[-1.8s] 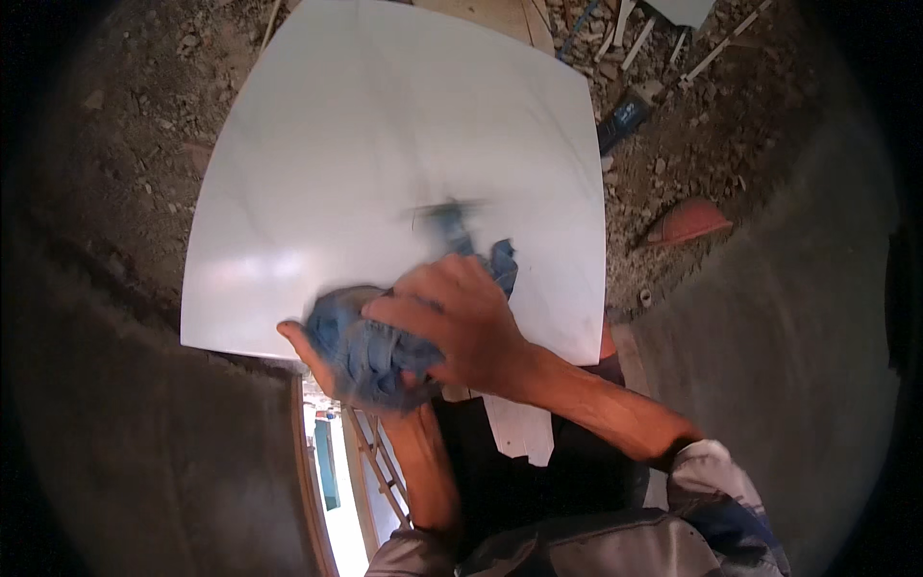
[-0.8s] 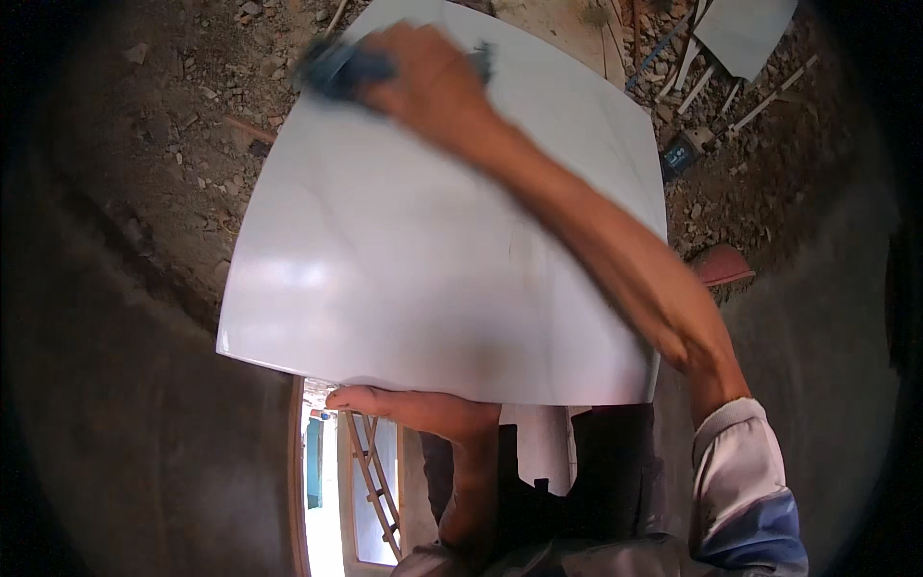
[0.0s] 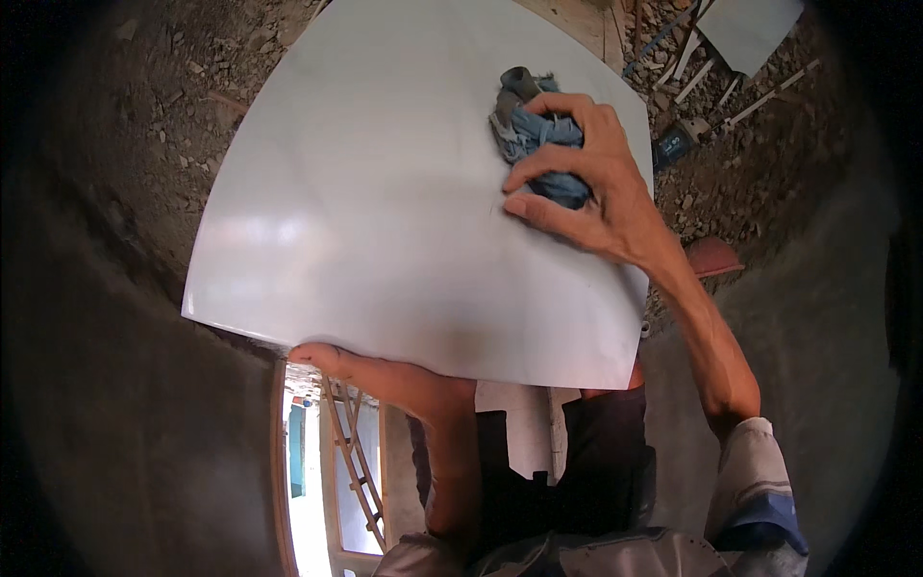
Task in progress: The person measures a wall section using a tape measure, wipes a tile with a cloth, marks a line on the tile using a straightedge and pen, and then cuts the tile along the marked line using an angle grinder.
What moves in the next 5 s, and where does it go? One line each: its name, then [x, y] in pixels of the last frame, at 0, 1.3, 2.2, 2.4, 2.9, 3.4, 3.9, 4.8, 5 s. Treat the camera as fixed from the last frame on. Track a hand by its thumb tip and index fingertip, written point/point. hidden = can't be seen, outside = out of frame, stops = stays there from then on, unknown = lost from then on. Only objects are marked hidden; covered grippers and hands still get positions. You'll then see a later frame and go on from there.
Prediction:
large white marble-pattern tile: [425, 202] [399, 205] [421, 181] [437, 155] [464, 145] [464, 161] [563, 165] [796, 138] [744, 179]
blue cloth rag: [541, 140] [553, 141] [557, 111] [374, 215] [594, 73] [678, 314] hidden hidden hidden
left hand: [421, 337]/[298, 328] [305, 377]/[329, 266] [315, 330]/[338, 271] [342, 330]/[305, 316] [445, 323]/[293, 319] [345, 311]/[365, 254] [462, 307]/[472, 236] [499, 133]/[510, 125] [439, 176]/[467, 155]
right hand: [537, 192]/[521, 182] [547, 190]/[536, 179] [529, 161]/[533, 110] [361, 225]/[334, 185] [578, 79]/[595, 65] [677, 319]/[684, 307] [728, 315]/[739, 255] unknown

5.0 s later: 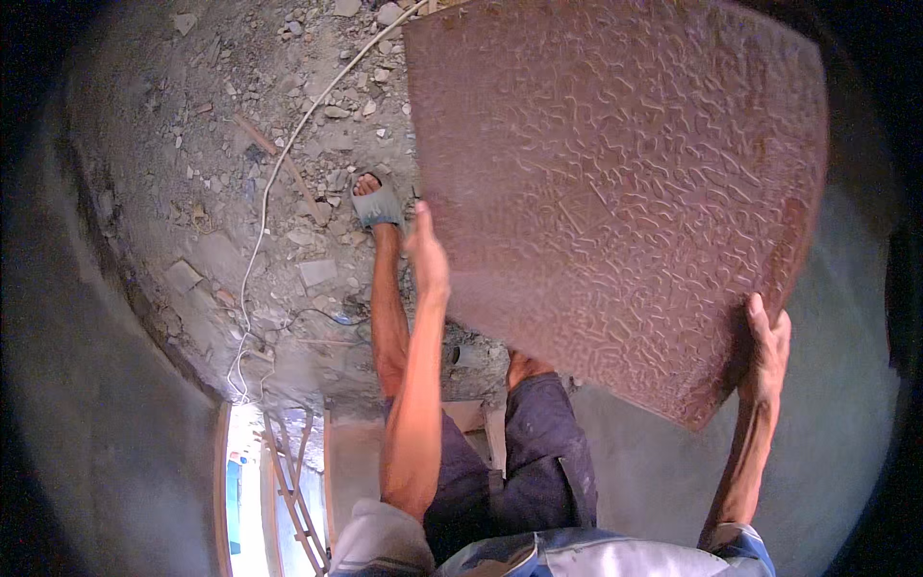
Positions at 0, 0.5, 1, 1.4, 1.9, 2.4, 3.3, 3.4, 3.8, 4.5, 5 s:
large white marble-pattern tile: [613, 195] [515, 241] [440, 220] [376, 280] [374, 295] [413, 241] [464, 159] [463, 158] [494, 169] [517, 154] [567, 56]
left hand: [426, 206]/[441, 198] [333, 293]/[349, 284] [320, 387]/[329, 381] [419, 496]/[383, 457] [478, 508]/[466, 487] [530, 378]/[525, 384] [509, 191]/[409, 122] [461, 48]/[358, 14] [436, 12]/outside outside outside
right hand: [755, 296]/[745, 291] [681, 309]/[666, 302] [646, 259]/[619, 254] [567, 213]/[549, 225] [543, 206]/[536, 202] [562, 437]/[578, 380] [645, 324]/[657, 293] [644, 323]/[657, 292] [635, 318]/[667, 291] [654, 255]/[651, 235] [695, 171]/[699, 171]

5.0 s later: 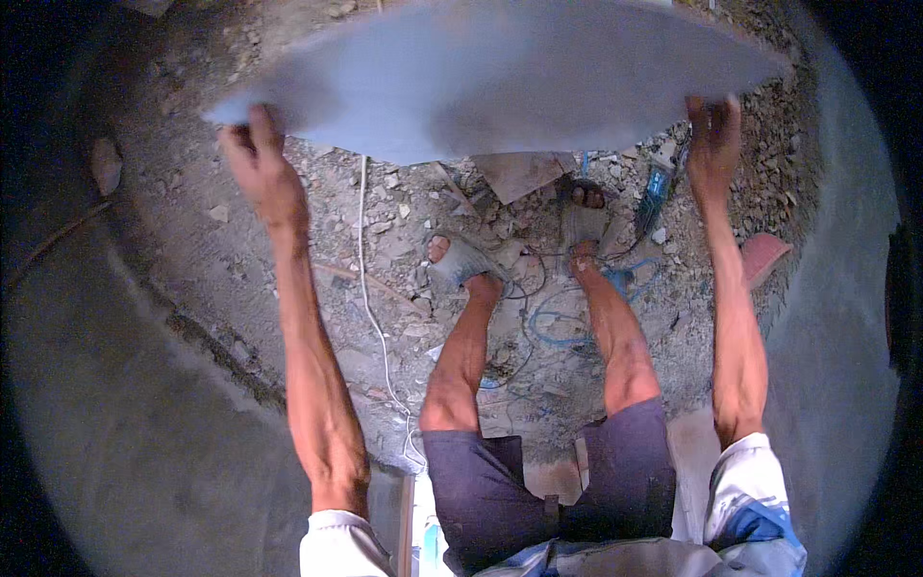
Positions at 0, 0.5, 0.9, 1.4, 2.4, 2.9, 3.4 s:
large white marble-pattern tile: [498, 79] [469, 66] [484, 69] [477, 68] [495, 79] stops
long brown straightedge strip: [456, 189] hidden hidden hidden hidden hidden [397, 177]
left hand: [248, 113]/[260, 104] [315, 41]/[306, 62] [330, 46]/[327, 61] [333, 52]/[332, 59] [320, 121]/[318, 115] [407, 152]/[397, 150] [395, 165]/[391, 165]
right hand: [686, 100]/[694, 94] outside outside [615, 10]/[638, 0] [608, 23]/outside [652, 40]/[662, 19] [604, 39]/[593, 15]

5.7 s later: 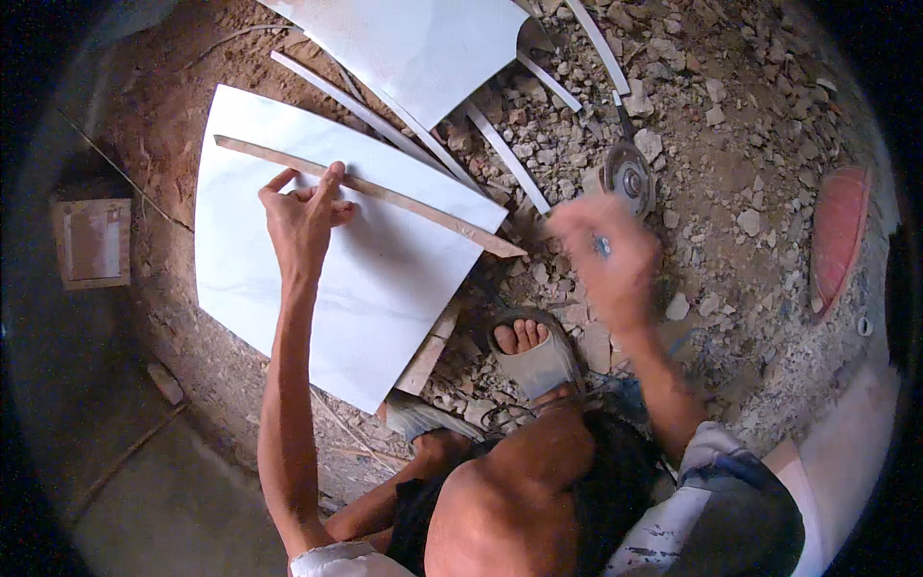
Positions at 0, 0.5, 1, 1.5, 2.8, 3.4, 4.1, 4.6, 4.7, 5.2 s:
long brown straightedge strip: [372, 190] [369, 182] [352, 172] [348, 141] [389, 152] [377, 146] [343, 128] [344, 130] [350, 127] [377, 144]
black marker pen with white cap: [625, 118] [627, 109] [520, 226] [520, 232] [542, 243] [547, 243] [550, 242] [553, 244] [557, 243] [548, 241]
left hand: [339, 167]/[298, 179] [322, 161]/[294, 171] [219, 146]/[204, 143] [232, 104]/[220, 99] [222, 70]/[219, 82] [205, 75]/[202, 88] [216, 88]/[220, 86] stops
right hand: [567, 214]/[568, 201] [629, 117]/[649, 117] [513, 244]/[526, 209] [518, 233]/[520, 209] [542, 243]/[538, 218] [546, 245]/[538, 219] [549, 237]/[545, 220] [552, 242]/[546, 221] [553, 242]/[549, 221] [544, 240]/[541, 218]

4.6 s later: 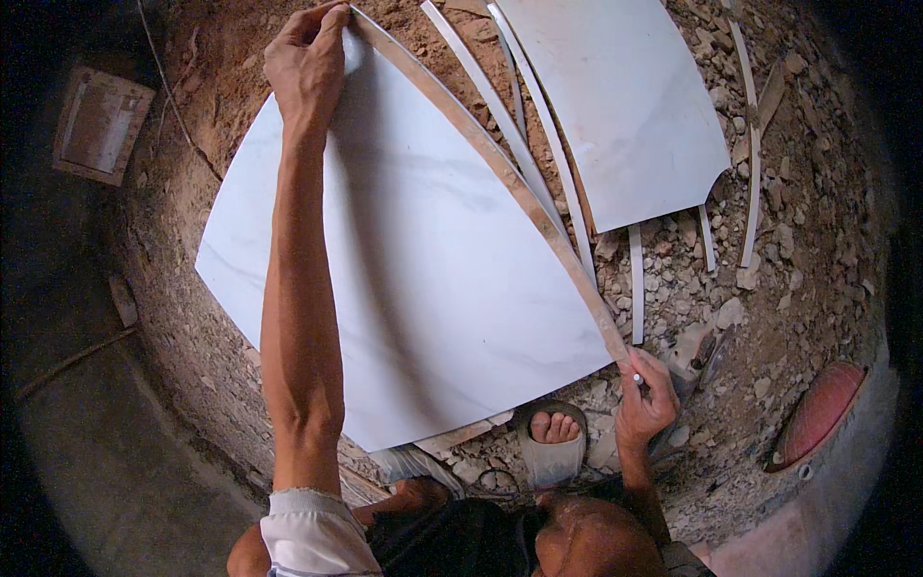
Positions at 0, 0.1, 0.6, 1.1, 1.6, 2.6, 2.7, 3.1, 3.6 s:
long brown straightedge strip: [508, 173] [516, 174] [542, 217] [540, 219] [546, 212] stops
black marker pen with white cap: [642, 385] [645, 385] [641, 386] [640, 383] [680, 391] [750, 360] [778, 352] [776, 357] [685, 396]
left hand: [338, 5]/[339, 4] [343, 5]/[346, 4] [335, 1]/[341, 1] [315, 3]/[316, 7] [370, 5]/[367, 10] [695, 365]/[694, 333] [690, 406]/[688, 370] [686, 415]/[680, 403] [647, 394]/[654, 371]
right hand: [627, 368]/[635, 352] [627, 368]/[637, 353] [624, 366]/[635, 351] [621, 366]/[634, 351] [674, 380]/[679, 357] [751, 375]/[706, 374] [790, 368]/[755, 357] [797, 368]/[770, 354] [689, 412]/[685, 391]

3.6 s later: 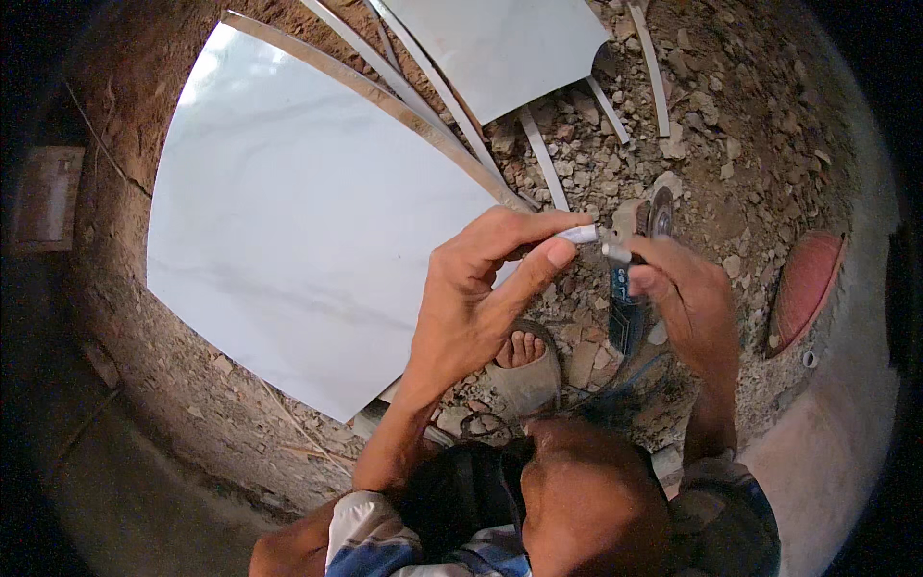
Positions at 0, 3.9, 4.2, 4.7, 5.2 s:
long brown straightedge strip: [404, 113] [411, 130] [372, 99] [364, 90] [378, 109]
black marker pen with white cap: [623, 257] [602, 262] [605, 268] [604, 265] [600, 260]
left hand: [565, 251]/[569, 230] [212, 35]/[212, 17] [226, 20]/[214, 11] [234, 19]/[219, 14] [231, 26]/[208, 15]
right hand: [633, 272]/[623, 253] [565, 262]/[564, 257] [575, 264]/[574, 258] stops

